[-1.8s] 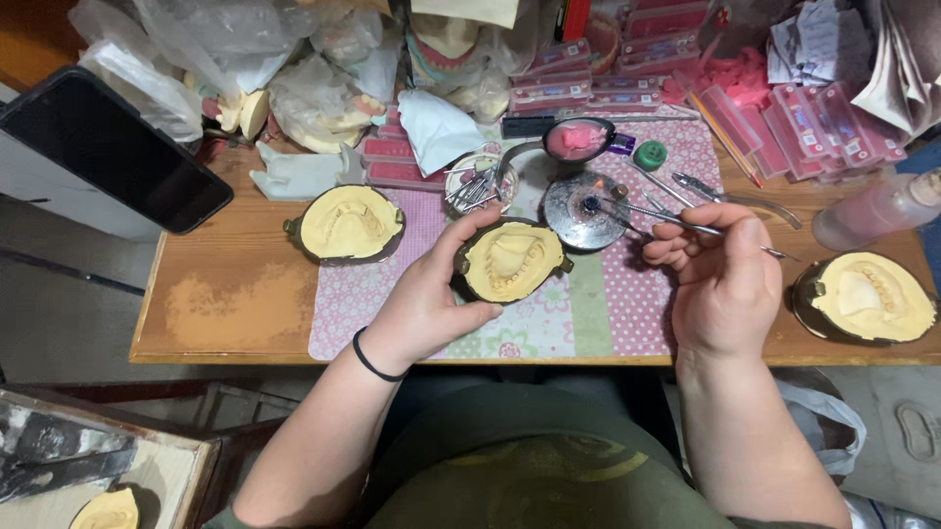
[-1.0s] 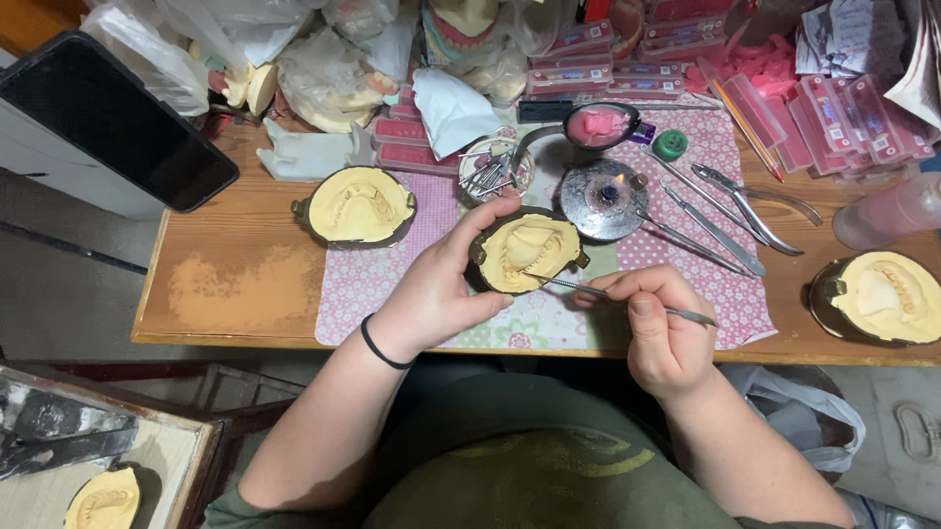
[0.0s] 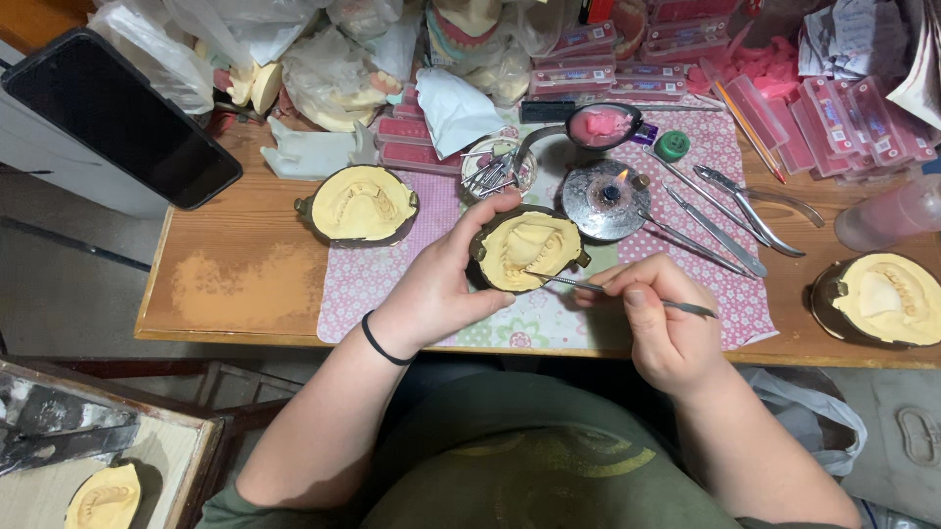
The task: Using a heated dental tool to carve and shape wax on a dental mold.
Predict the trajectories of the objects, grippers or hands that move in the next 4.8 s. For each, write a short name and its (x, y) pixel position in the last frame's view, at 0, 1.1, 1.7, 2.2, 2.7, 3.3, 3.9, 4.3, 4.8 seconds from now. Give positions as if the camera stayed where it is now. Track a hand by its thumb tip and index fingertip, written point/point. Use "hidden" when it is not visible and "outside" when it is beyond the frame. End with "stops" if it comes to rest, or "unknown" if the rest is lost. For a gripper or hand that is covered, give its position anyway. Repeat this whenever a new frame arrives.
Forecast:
metal wax carving tool: (620, 294) (597, 283) (595, 272) (596, 249) (611, 280) (637, 279) (655, 280) (661, 290) (723, 206)
left hand: (510, 302)/(515, 199) (510, 301)/(515, 196) (508, 304)/(512, 198) (507, 303)/(512, 196) (506, 301)/(510, 200) (505, 302)/(515, 207) (503, 300)/(507, 199) (503, 301)/(502, 197) (501, 301)/(491, 209)
right hand: (621, 289)/(600, 301) (565, 269)/(554, 294) (579, 261)/(564, 266) (579, 235)/(582, 284) (603, 266)/(569, 276) (636, 271)/(594, 279) (655, 262)/(623, 280) (647, 275)/(620, 280) (754, 192)/(723, 198)

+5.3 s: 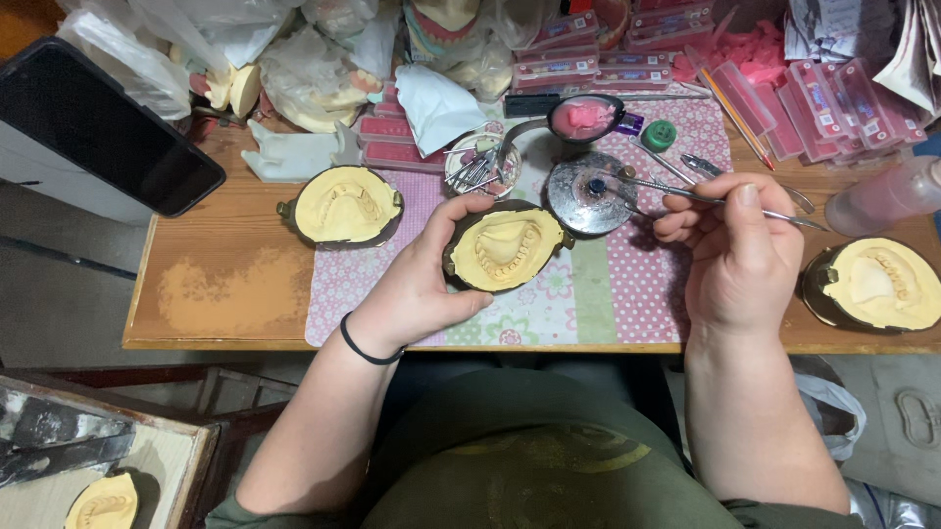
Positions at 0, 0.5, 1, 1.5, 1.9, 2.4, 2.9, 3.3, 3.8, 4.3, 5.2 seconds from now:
right hand: (739, 186)/(707, 193) (747, 187)/(707, 189) (750, 188)/(709, 191) (752, 187)/(705, 192) (752, 189)/(706, 193) (751, 189)/(705, 194) (752, 188)/(707, 192) (752, 189)/(706, 193) (753, 189)/(706, 191) (759, 187)/(708, 193) (765, 187)/(711, 192)

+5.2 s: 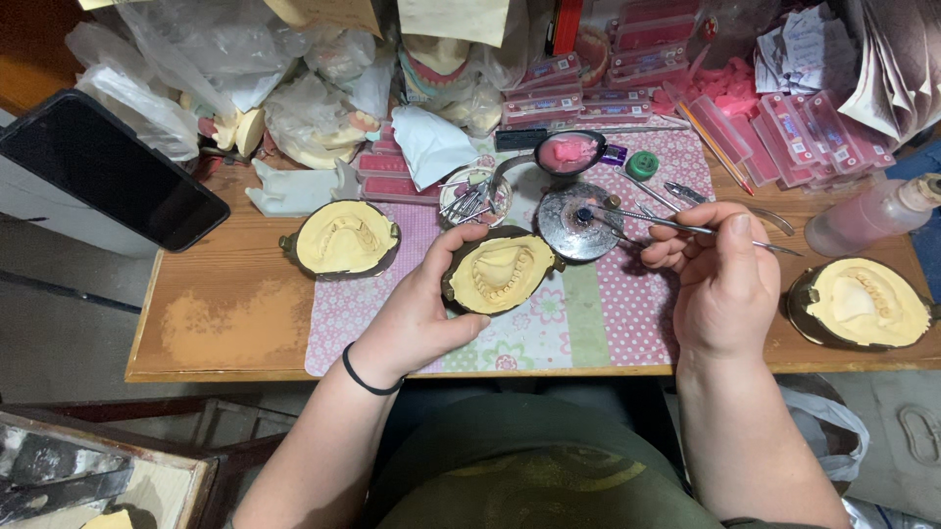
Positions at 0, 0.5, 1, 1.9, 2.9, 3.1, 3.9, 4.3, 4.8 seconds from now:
metal wax carving tool: (694, 229) (694, 229) (694, 229) (693, 229) (694, 229) (693, 229) (695, 229) (694, 229) (597, 315)
right hand: (738, 215)/(690, 219) (736, 215)/(689, 218) (736, 213)/(688, 218) (737, 214)/(687, 217) (737, 216)/(691, 219) (737, 214)/(690, 219) (737, 215)/(689, 217) (739, 216)/(689, 219) (609, 309)/(587, 313)

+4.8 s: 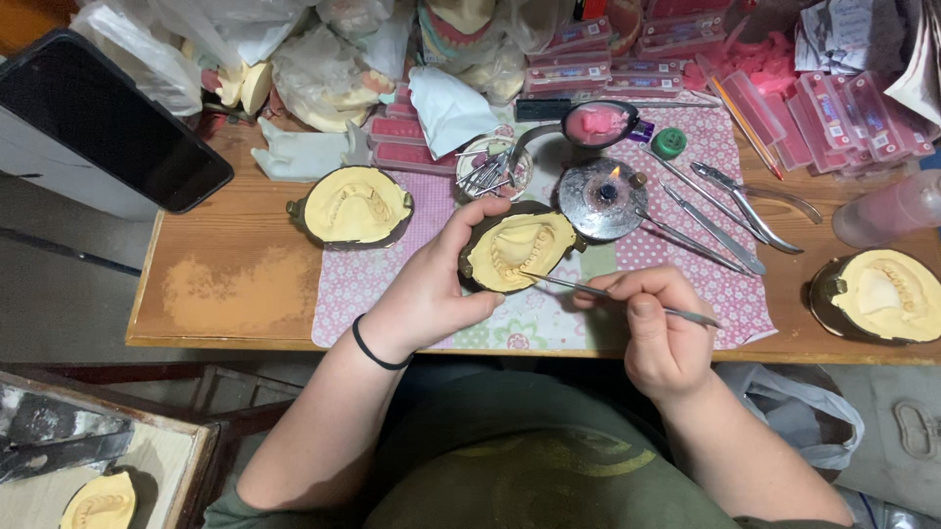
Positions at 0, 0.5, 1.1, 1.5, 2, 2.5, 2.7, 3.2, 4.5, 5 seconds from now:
metal wax carving tool: (619, 298) (616, 293) (604, 282) (580, 263) (584, 278) (582, 278) (583, 263) (591, 260) (622, 285) (647, 276)
right hand: (633, 293)/(608, 296) (626, 287)/(601, 293) (589, 269)/(581, 286) (558, 249)/(567, 277) (557, 265)/(548, 289) (566, 270)/(553, 274) (566, 251)/(560, 269) (571, 247)/(577, 286) (615, 273)/(585, 285) (636, 257)/(610, 274)

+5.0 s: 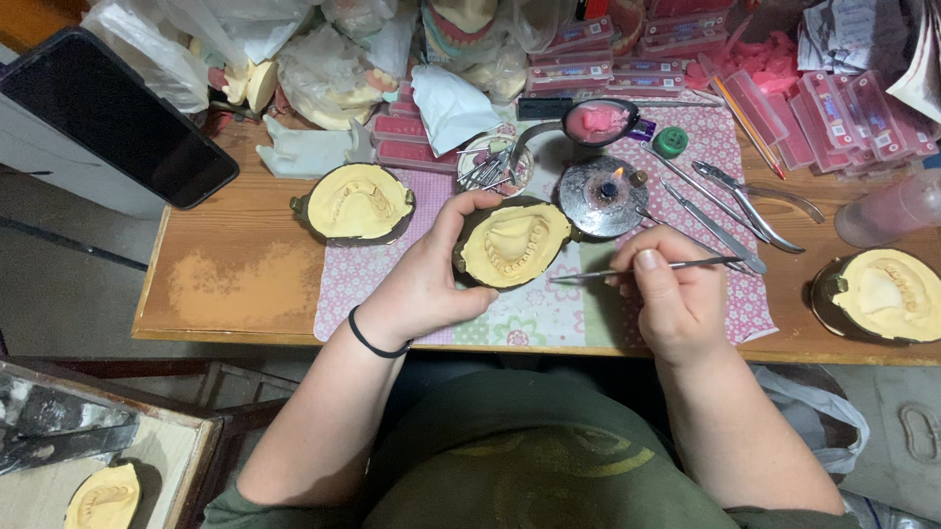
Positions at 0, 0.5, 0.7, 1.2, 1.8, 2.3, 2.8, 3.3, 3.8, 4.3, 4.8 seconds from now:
metal wax carving tool: (647, 269) (746, 251) (727, 204) (717, 209) (717, 208) (720, 213) stops
right hand: (637, 250)/(611, 267) (739, 223)/(708, 231) (762, 189)/(716, 193) (750, 202)/(706, 195) (747, 200)/(711, 196) (749, 201)/(711, 199) (759, 212)/(705, 202) (761, 216)/(708, 207) (769, 214)/(709, 202) (763, 214)/(709, 202) (759, 215)/(707, 202)

